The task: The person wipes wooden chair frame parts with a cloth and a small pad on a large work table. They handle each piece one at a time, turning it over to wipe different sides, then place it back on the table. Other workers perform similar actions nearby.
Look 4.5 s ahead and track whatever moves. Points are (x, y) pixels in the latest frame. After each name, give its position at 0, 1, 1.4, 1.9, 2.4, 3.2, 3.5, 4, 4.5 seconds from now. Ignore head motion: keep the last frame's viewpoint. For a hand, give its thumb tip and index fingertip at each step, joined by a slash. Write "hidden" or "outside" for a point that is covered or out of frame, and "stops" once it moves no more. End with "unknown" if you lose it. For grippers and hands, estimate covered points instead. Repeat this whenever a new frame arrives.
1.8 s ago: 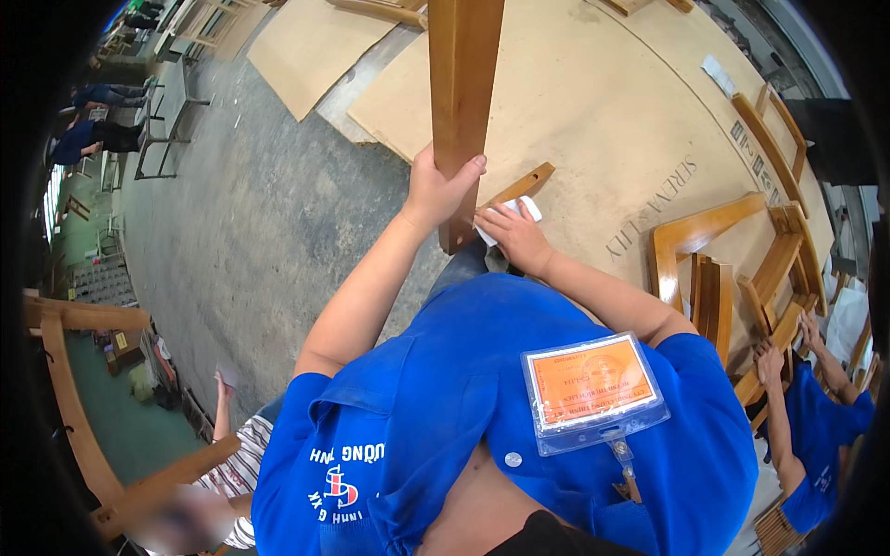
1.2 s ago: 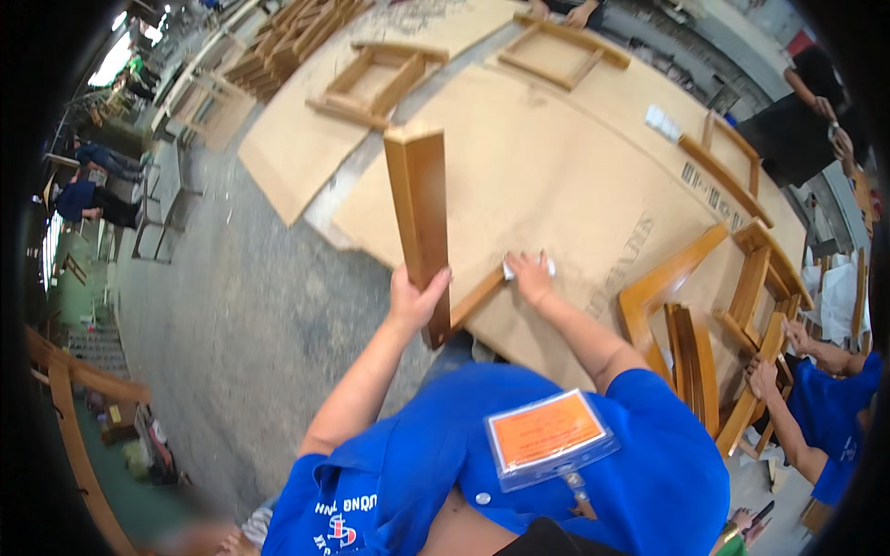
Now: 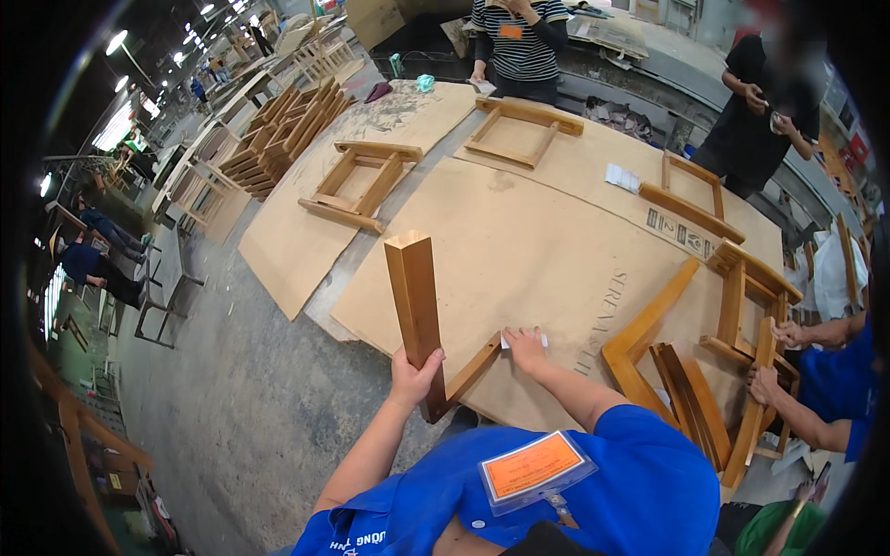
L-shaped wooden chair part: (420, 334) (446, 285) (479, 259) (495, 264) (455, 278) (532, 266) (552, 273) (563, 292) (579, 318)
small white sanding pad: (524, 341) (485, 360) (485, 376) (496, 361) (474, 362) (519, 324) (551, 319) (599, 333) (597, 358)
left hand: (441, 350)/(437, 347) (457, 302)/(452, 294) (479, 294)/(471, 277) (489, 303)/(481, 282) (466, 301)/(460, 296) (523, 296)/(526, 276) (537, 297)/(546, 277) (538, 310)/(558, 290) (536, 331)/(564, 312)
right hand: (511, 347)/(504, 332) (479, 354)/(469, 346) (463, 361)/(455, 360) (478, 342)/(465, 338) (460, 350)/(453, 349) (518, 302)/(510, 296) (558, 300)/(552, 288) (607, 321)/(613, 305) (618, 347)/(623, 330)

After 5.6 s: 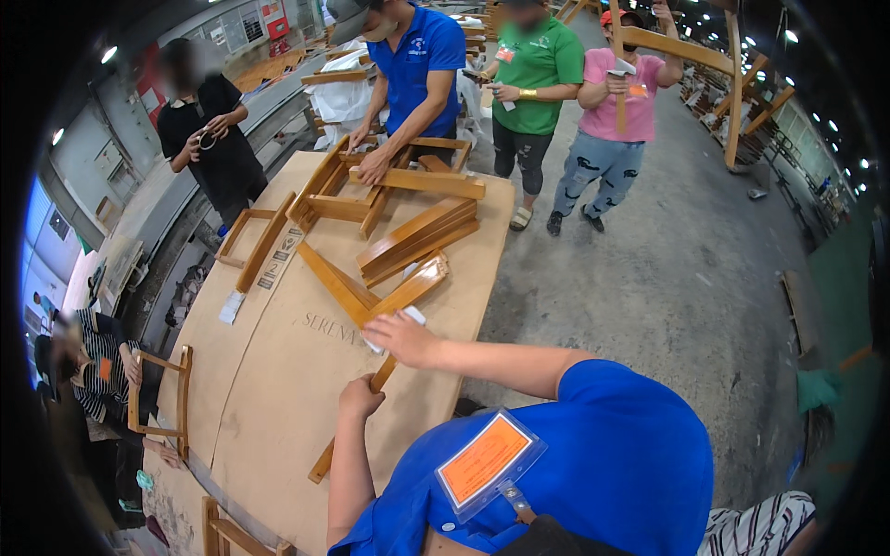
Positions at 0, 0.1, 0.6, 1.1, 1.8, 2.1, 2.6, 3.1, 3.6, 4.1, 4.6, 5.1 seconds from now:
L-shaped wooden chair part: (382, 373) (381, 380) (355, 405) (339, 412) (389, 389) (362, 436) (387, 395) (367, 423) (372, 418) (374, 418) (367, 430) (365, 430)
small white sanding pad: (394, 329) (402, 340) (414, 358) (422, 357) (355, 420) (372, 420) (353, 439) (385, 405) (414, 378) (434, 351) (442, 349) (418, 374)
left hand: (380, 395)/(374, 378) (380, 399)/(374, 385) (343, 427)/(331, 422) (310, 440)/(300, 437) (347, 442)/(338, 439) (352, 446)/(343, 441) (351, 444)/(341, 440) (354, 444)/(342, 442) (352, 447)/(340, 444) (350, 451)/(338, 448) stops
right hand: (388, 346)/(367, 332) (393, 359)/(374, 347) (405, 381)/(385, 370) (410, 369)/(394, 359) (364, 432)/(341, 429) (375, 440)/(349, 437) (373, 453)/(344, 454) (390, 422)/(364, 412) (406, 386)/(389, 380) (417, 363)/(405, 355) (421, 357)/(411, 346) (412, 373)/(399, 365)

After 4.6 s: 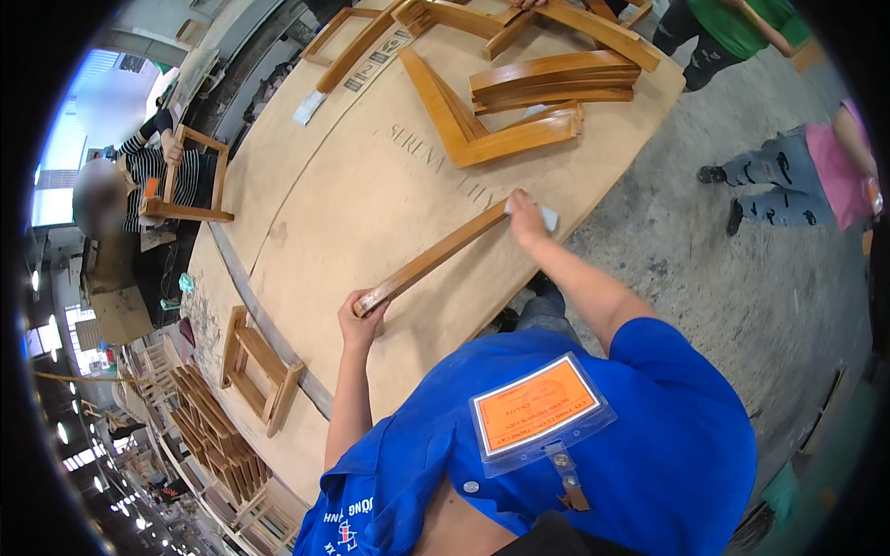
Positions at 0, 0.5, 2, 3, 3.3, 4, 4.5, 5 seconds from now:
L-shaped wooden chair part: (424, 264) (422, 265) (367, 275) (372, 199) (369, 174) stops
small white sanding pad: (538, 215) (500, 233) (478, 209) (463, 183) (518, 190) (562, 224) (536, 206) (520, 210)
left hand: (386, 303)/(375, 295) (386, 304)/(375, 295) (365, 274)/(354, 271) (294, 260)/(340, 238) (208, 315)/(222, 236) (408, 359)/(384, 379) (396, 360)/(367, 377) (339, 500)/(296, 477)
right hand: (511, 215)/(505, 198) (494, 230)/(483, 215) (480, 220)/(473, 206) (467, 194)/(457, 175) (514, 195)/(507, 187) (561, 230)/(552, 224) (534, 212)/(525, 211) (519, 217)/(510, 216)

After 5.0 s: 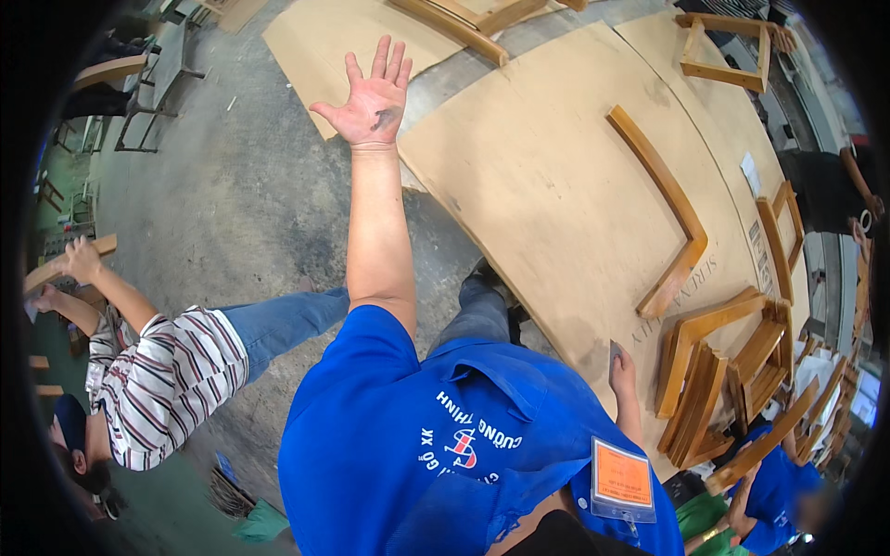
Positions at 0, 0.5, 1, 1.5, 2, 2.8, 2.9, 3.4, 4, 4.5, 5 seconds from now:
small white sanding pad: (615, 352) (600, 349) (599, 337) (610, 323) (621, 353) (634, 356) stops
mint green cloth: outside outside outside outside outside outside outside outside outside outside (588, 57)
left hand: (302, 111)/(349, 43) (432, 146)/(404, 123) (432, 128)/(413, 96) (461, 157)/(437, 122) (521, 63)/(596, 62) outside outside outside outside outside/(578, 13) (624, 55)/(615, 54)
right hand: (615, 358)/(615, 345) (596, 359)/(595, 349) (594, 350)/(594, 340) (606, 332)/(605, 322) (619, 339)/(625, 330) (611, 341)/(617, 335) (606, 347)/(608, 345) (578, 361)/(576, 371) (590, 349)/(589, 354) (596, 338)/(594, 340) (591, 347)/(590, 349)

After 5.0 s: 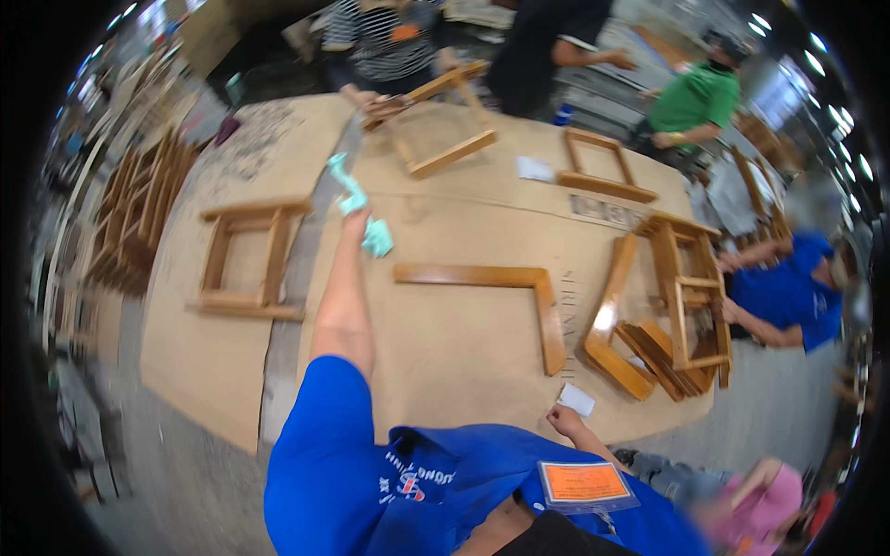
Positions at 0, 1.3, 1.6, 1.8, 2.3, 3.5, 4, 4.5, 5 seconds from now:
L-shaped wooden chair part: (528, 277) (528, 277) (528, 277) (528, 277) (518, 274) (500, 296) (474, 297) (479, 344) (484, 327)
mint green cloth: (359, 208) (455, 322) (476, 329) (498, 341) (507, 401) (520, 275) (481, 294) (484, 357) (492, 298)
left hand: (368, 208)/(364, 210) (460, 289)/(459, 257) (476, 302)/(491, 287) (509, 320)/(517, 321) (484, 284)/(487, 263) (480, 343)/(464, 328) (470, 353)/(458, 337) (457, 382)/(444, 381) (474, 372)/(455, 376)
right hand: (547, 417)/(548, 418) (482, 314)/(475, 302) (503, 319)/(500, 316) (522, 345)/(521, 345) (557, 402)/(544, 403) (554, 324)/(558, 284) (525, 321)/(521, 298) (503, 368)/(510, 337) (519, 294)/(521, 303)

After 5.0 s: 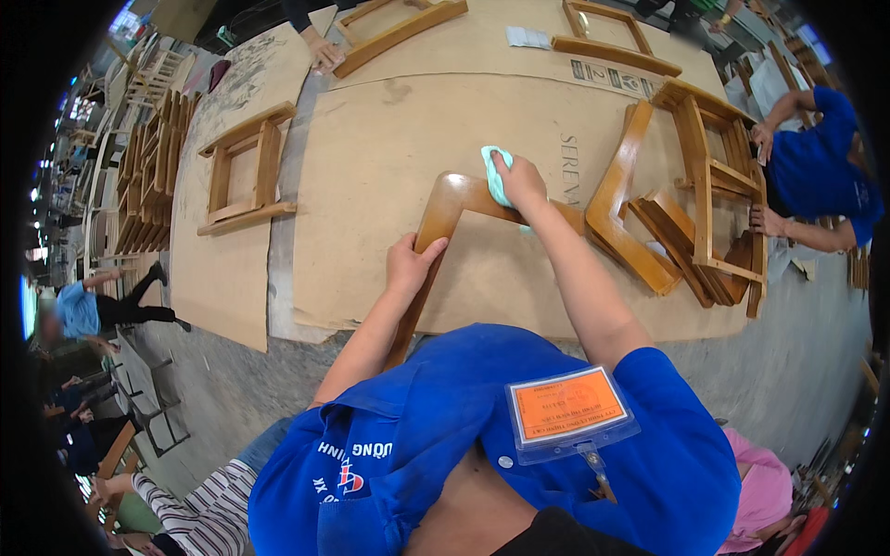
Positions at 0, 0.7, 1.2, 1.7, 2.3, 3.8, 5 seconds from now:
L-shaped wooden chair part: (452, 192) (441, 214) (440, 217) (441, 223) (437, 224) (437, 211) (430, 212)
mint green cloth: (496, 174) (516, 203) (490, 216) (493, 220) (495, 216) (480, 204) (476, 194)
left hand: (443, 241)/(427, 247) (419, 243)/(402, 236) (420, 242)/(401, 235) (422, 246)/(403, 237) (423, 244)/(404, 236) (448, 227)/(425, 218) (436, 226)/(415, 216)
right hand: (494, 155)/(504, 168) (510, 186)/(519, 169) (479, 208)/(482, 199) (487, 207)/(492, 201) (487, 205)/(492, 199) (468, 196)/(465, 188) (467, 189)/(461, 180)

